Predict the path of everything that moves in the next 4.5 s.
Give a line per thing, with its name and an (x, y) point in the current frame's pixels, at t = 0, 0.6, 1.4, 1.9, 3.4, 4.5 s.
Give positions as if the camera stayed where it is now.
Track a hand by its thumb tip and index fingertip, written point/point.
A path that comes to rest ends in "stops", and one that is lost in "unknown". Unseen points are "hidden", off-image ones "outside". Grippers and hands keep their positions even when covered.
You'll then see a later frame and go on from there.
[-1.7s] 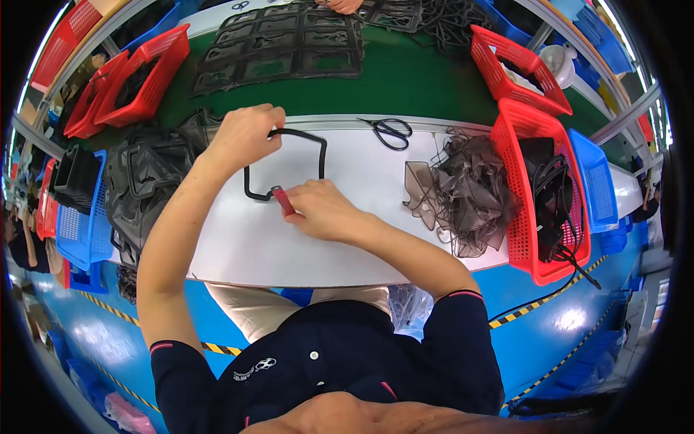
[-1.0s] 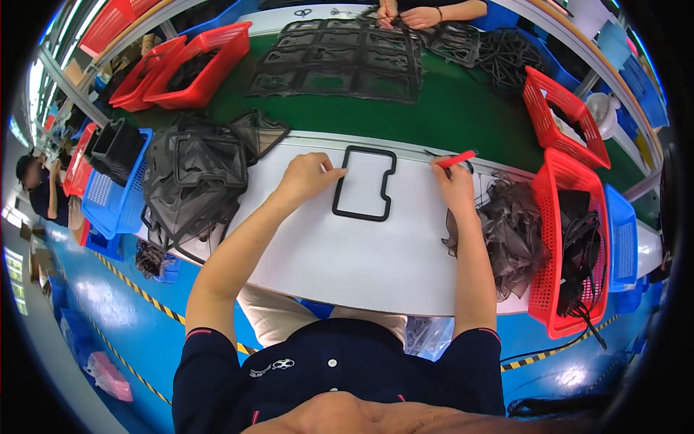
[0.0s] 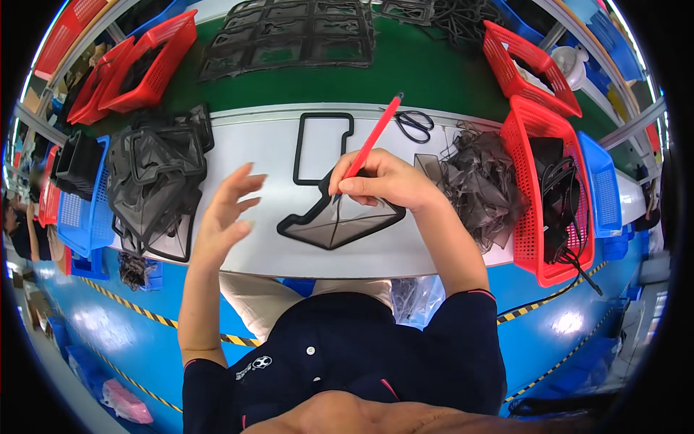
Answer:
red tweezers: (370, 143) (352, 195) (344, 200) (339, 213) (430, 186) (524, 174)
black notched rubber gasket: (340, 214) (314, 225) (313, 230) (314, 232) (319, 211) (269, 213)
translucent gray scrap film: hidden hidden hidden hidden (380, 212) (476, 177)
left hand: (259, 228)/(256, 169) (297, 220)/(293, 206) (296, 225)/(289, 204) (300, 228)/(291, 206) (311, 201)/(313, 191) (291, 215)/(278, 203)
right hand: (340, 184)/(334, 191) (314, 202)/(303, 202) (305, 210)/(297, 210) (304, 216)/(299, 213) (398, 197)/(398, 190) (491, 162)/(492, 155)

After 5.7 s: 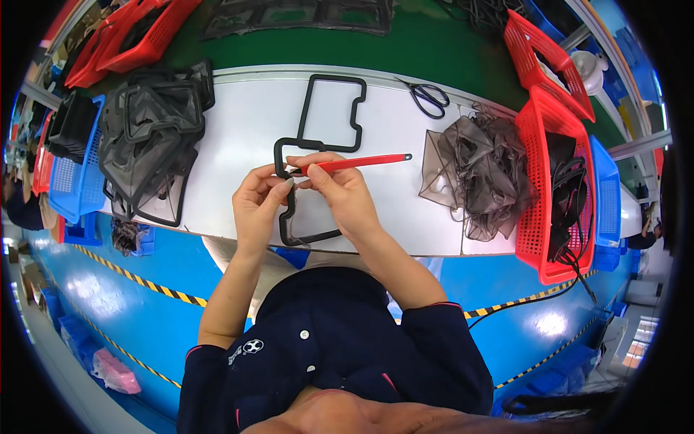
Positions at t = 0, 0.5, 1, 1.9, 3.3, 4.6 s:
red tweezers: (352, 164) (349, 170) (329, 196) (531, 164) (353, 93) (425, 125)
black notched rubber gasket: (311, 192) (311, 190) (316, 199) (258, 183) (331, 103) (331, 112)
left hand: (287, 181)/(285, 167) (287, 187)/(285, 173) (294, 190)/(289, 184) (225, 174)/(222, 181) (303, 98)/(288, 107) (161, 59)/(164, 57)
right hand: (313, 167)/(298, 164) (301, 178)/(291, 173) (304, 182)/(300, 173) (520, 158)/(520, 155) (356, 123)/(371, 124) (386, 111)/(375, 100)

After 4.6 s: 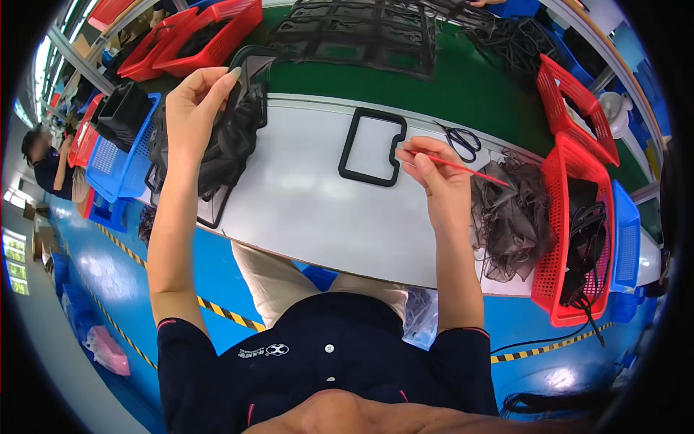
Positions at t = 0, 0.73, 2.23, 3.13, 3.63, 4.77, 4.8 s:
red tweezers: (455, 166) (402, 197) (557, 214) (431, 208) (397, 204) (542, 222) (546, 219)
black notched rubber gasket: (247, 78) (362, 221) (322, 203) (364, 224) (359, 226) (328, 210) (327, 208)
left hand: (230, 75)/(231, 74) (335, 193)/(342, 195) (277, 204)/(270, 201) (325, 195)/(341, 192) (327, 197)/(344, 198) (281, 203)/(280, 179) (279, 204)/(277, 180)
right hand: (423, 151)/(414, 140) (361, 197)/(356, 189) (542, 206)/(543, 207) (394, 207)/(381, 196) (357, 209)/(346, 203) (516, 205)/(516, 200) (530, 208)/(531, 204)

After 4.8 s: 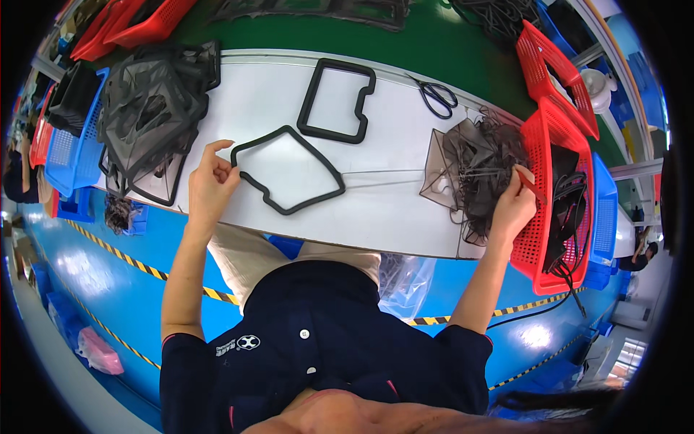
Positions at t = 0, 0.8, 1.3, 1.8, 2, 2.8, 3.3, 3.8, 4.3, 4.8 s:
red tweezers: (527, 183) (479, 180) (291, 151) (292, 149) (330, 108) (347, 105) (340, 108) (340, 97) (345, 104) (414, 48)
black notched rubber gasket: (288, 170) (281, 144) (283, 145) (283, 140) (310, 105) (336, 98) (337, 98) (338, 92) stops
left hand: (236, 169)/(232, 144) (272, 91)/(271, 94) (257, 150)/(240, 155) (251, 140)/(240, 147) (273, 107)/(259, 115) (311, 99)/(295, 104) (309, 103)/(294, 105) (308, 97)/(296, 98) (318, 96)/(296, 94) (144, 127)/(136, 114)
right hand: (510, 170)/(511, 166) (444, 161)/(432, 151) (303, 168)/(319, 163) (307, 160)/(322, 157) (337, 130)/(352, 131) (360, 120)/(373, 121) (362, 123)/(369, 121) (361, 114)/(368, 108) (361, 114)/(374, 109) (408, 68)/(389, 79)

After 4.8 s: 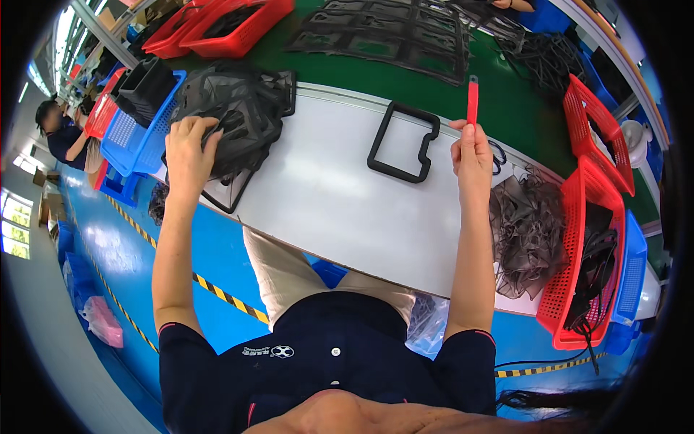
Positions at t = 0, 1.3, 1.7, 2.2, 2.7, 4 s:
red tweezers: (473, 106) (417, 203) (407, 200) (415, 236) (570, 236) (403, 217)
black notched rubber gasket: (222, 136) (371, 225) (370, 225) (386, 234) (397, 207) (410, 237)
left hand: (222, 135)/(216, 121) (362, 207)/(360, 187) (362, 208)/(361, 184) (378, 220)/(376, 195) (351, 195)/(349, 194) (379, 261)/(376, 209)
right hand: (466, 125)/(449, 134) (382, 194)/(372, 188) (373, 195)/(363, 194) (398, 215)/(397, 209) (555, 226)/(556, 225) (402, 234)/(403, 238)

